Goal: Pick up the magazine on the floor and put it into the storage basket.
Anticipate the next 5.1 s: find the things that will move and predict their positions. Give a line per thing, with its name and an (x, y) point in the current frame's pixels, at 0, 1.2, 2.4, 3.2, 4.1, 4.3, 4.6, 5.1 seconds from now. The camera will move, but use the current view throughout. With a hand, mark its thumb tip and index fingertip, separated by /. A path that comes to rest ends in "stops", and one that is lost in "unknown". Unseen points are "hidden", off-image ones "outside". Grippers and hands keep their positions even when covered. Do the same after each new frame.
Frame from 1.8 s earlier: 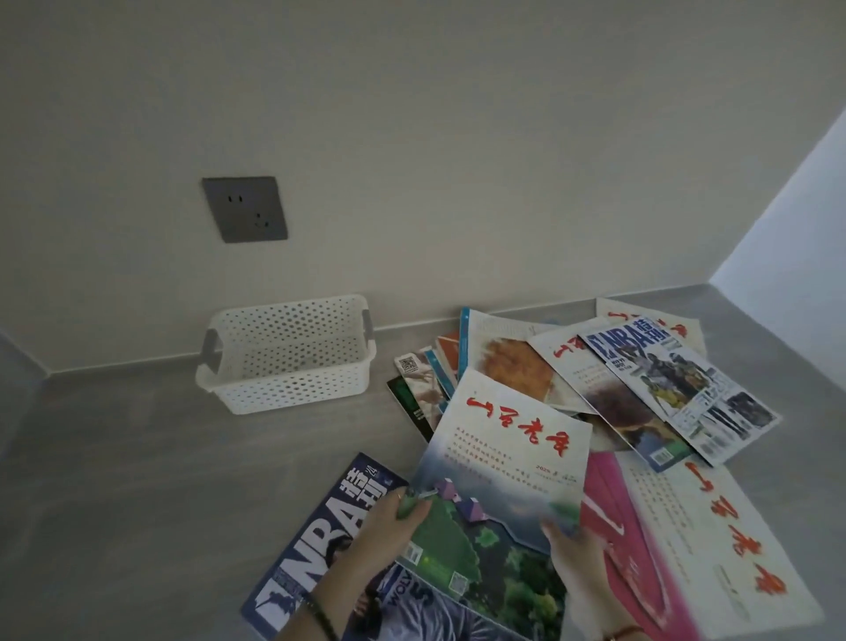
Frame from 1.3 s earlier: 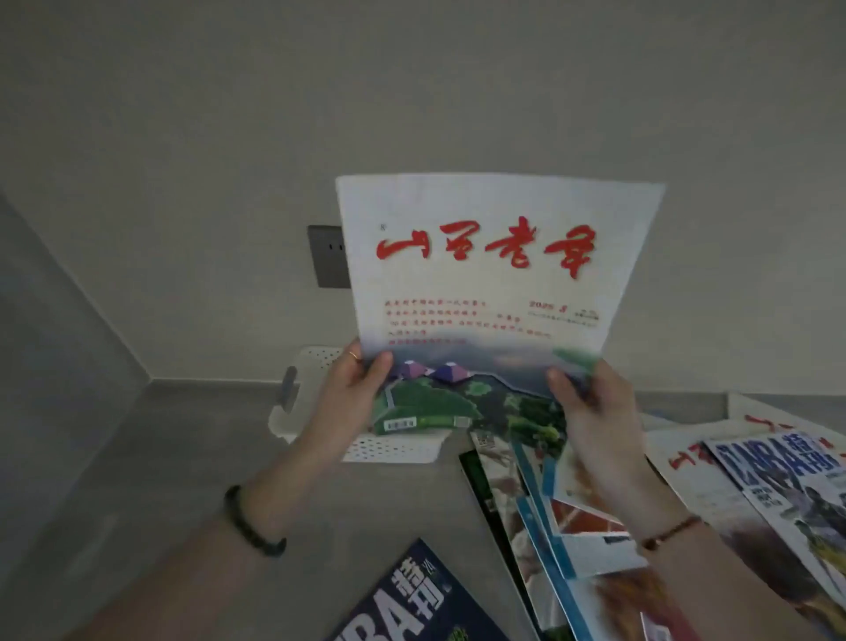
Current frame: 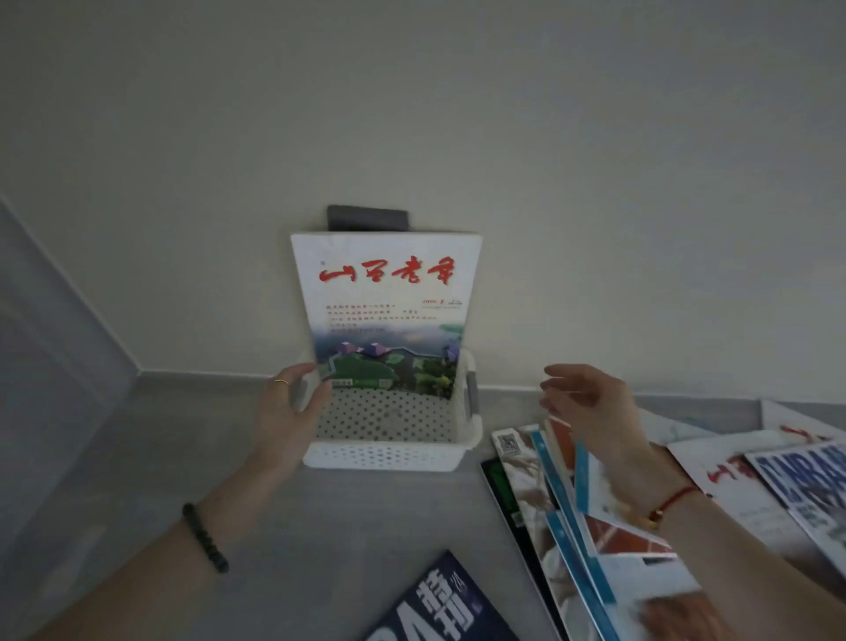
dark blue NBA magazine: (440, 608) outside (395, 324) (389, 321) (378, 318) stops
white NBA magazine: (809, 492) (809, 492) (809, 492) (809, 492) (809, 492) (809, 492) outside outside
left hand: (329, 378)/(315, 361) outside (315, 310)/(302, 300) (325, 306)/(313, 319) (675, 523)/(671, 520) (768, 558)/(757, 552) (831, 576)/(816, 571) outside/(801, 571)
right hand: (552, 391)/(542, 374) outside (457, 332)/(467, 318) (456, 313)/(456, 324) outside outside outside outside

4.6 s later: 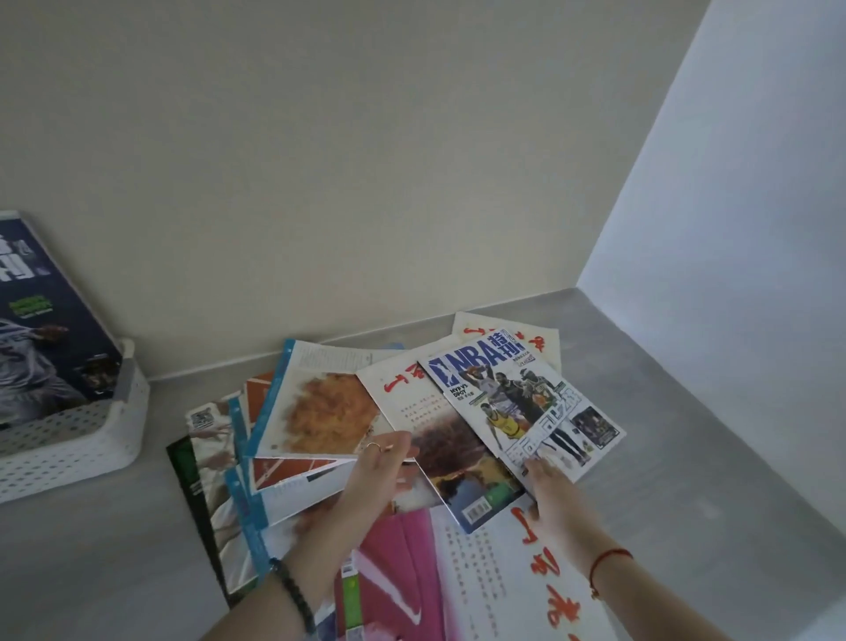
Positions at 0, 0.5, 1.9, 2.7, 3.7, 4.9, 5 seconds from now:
white NBA magazine: (521, 407) (480, 476) outside outside outside stops
white magazine with autumn forest cover: (439, 436) (439, 436) (439, 436) (439, 436) (461, 425) (394, 373) (346, 367)
left hand: (409, 434)/(413, 434) (442, 440)/(425, 437) outside outside (340, 427)/(341, 427) (300, 418)/(305, 370) (221, 423)/(227, 371)
right hand: (524, 500)/(523, 455) (428, 551)/(412, 515) (21, 296)/(36, 287) (66, 303)/(81, 300) (468, 442)/(477, 411) (424, 350)/(424, 342) (368, 345)/(370, 333)

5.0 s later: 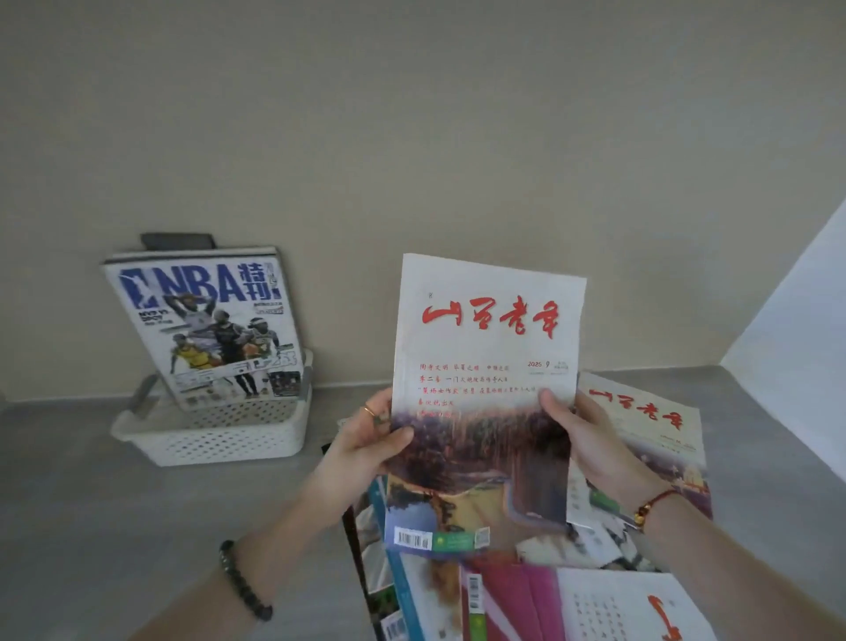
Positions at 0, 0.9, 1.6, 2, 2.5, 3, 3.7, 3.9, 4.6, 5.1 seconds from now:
white magazine with autumn forest cover: (484, 407) (235, 315) (258, 338) (242, 334) (215, 332) (215, 332) (215, 332) (215, 332) (215, 332) hidden
white magazine with autumn forest cover: (470, 421) (470, 421) (470, 421) (470, 421) (470, 421) (481, 443) (452, 360) (397, 344) (224, 305) (248, 343)
left hand: (409, 436)/(420, 393) (123, 324)/(124, 318) (158, 331)/(156, 330) (177, 360)/(175, 360) (398, 407)/(399, 409) (510, 482)/(486, 455) (375, 330)/(383, 327) (303, 329)/(313, 319) (110, 298)/(115, 296) (156, 330)/(142, 329)
right hand: (532, 392)/(527, 381) (260, 295)/(266, 294) (282, 318)/(289, 314) (356, 375)/(345, 363) (552, 469)/(555, 450) (570, 512)/(555, 469) (532, 372)/(581, 321) (461, 363)/(453, 349) (264, 298)/(269, 299) (286, 333)/(291, 335)

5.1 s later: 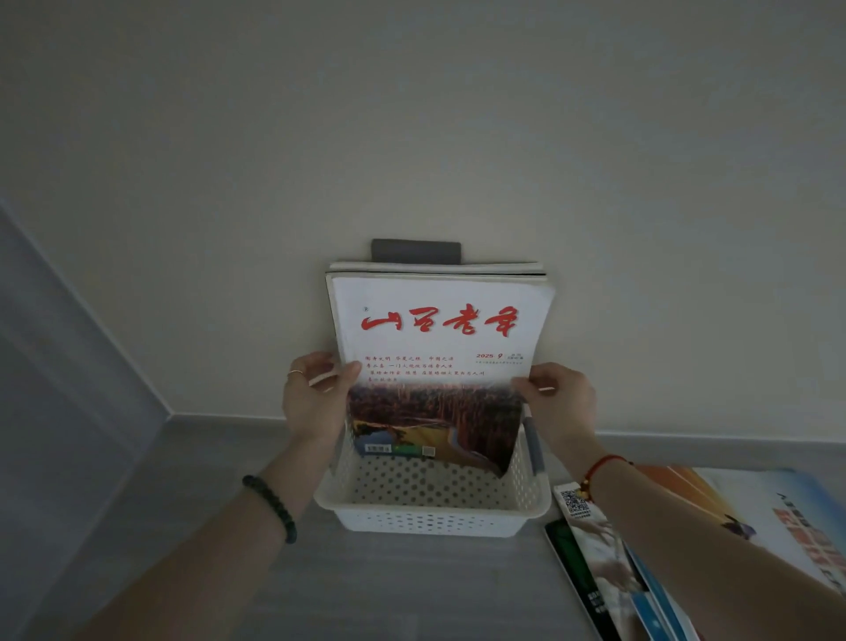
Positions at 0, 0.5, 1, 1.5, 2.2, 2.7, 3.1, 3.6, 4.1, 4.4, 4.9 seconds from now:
white magazine with purple night scene cover: outside outside outside outside outside outside (801, 392) (437, 317) (446, 372) (444, 368) (438, 366)
left hand: (361, 363)/(341, 359) (363, 381)/(337, 374) (678, 544)/(642, 499) outside outside outside (792, 433)/(818, 428) (332, 358)/(323, 349) (359, 375)/(347, 370) (367, 365)/(359, 344) (360, 354)/(357, 346)
right hand: (515, 375)/(517, 377) (566, 420)/(564, 402) outside outside outside outside outside (573, 319)/(561, 314) (523, 359)/(528, 358) (500, 361)/(518, 341) (502, 355)/(522, 337)

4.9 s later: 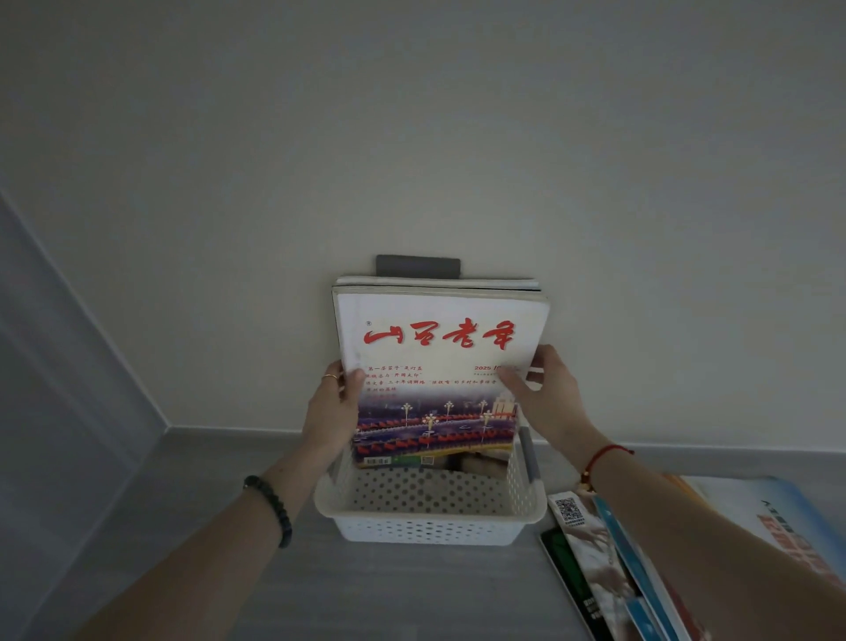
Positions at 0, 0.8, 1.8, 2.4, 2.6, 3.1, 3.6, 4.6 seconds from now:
white and pink magazine: outside outside outside outside outside (789, 591) (499, 394) (440, 383)
left hand: (363, 365)/(359, 358) (350, 285)/(355, 295) outside outside outside outside (437, 457)/(454, 449) (362, 379)/(360, 365)
right hand: (499, 366)/(518, 349) (513, 275)/(532, 277) outside outside outside unknown

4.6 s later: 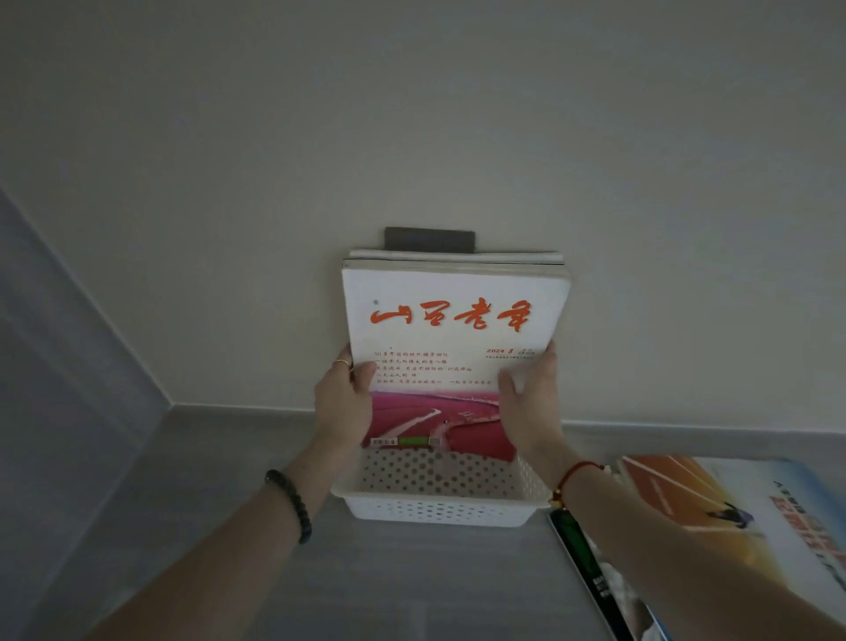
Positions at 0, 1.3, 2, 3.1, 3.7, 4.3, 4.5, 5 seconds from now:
white and pink magazine: (447, 362) (446, 282) stops
small orange Special Focus magazine: (740, 529) (740, 529) (750, 539) (705, 518) (451, 312) (439, 378) (433, 377) (433, 377)
left hand: (369, 358)/(366, 344) outside (829, 632)/(792, 568) (629, 535)/(643, 528) (373, 333)/(361, 328) (375, 400)/(365, 402) (469, 464)/(461, 462) outside/(768, 584)
right hand: (503, 375)/(536, 332) outside outside outside/(831, 503) (541, 312)/(530, 308) (529, 392)/(538, 373) (618, 469)/(615, 443) outside

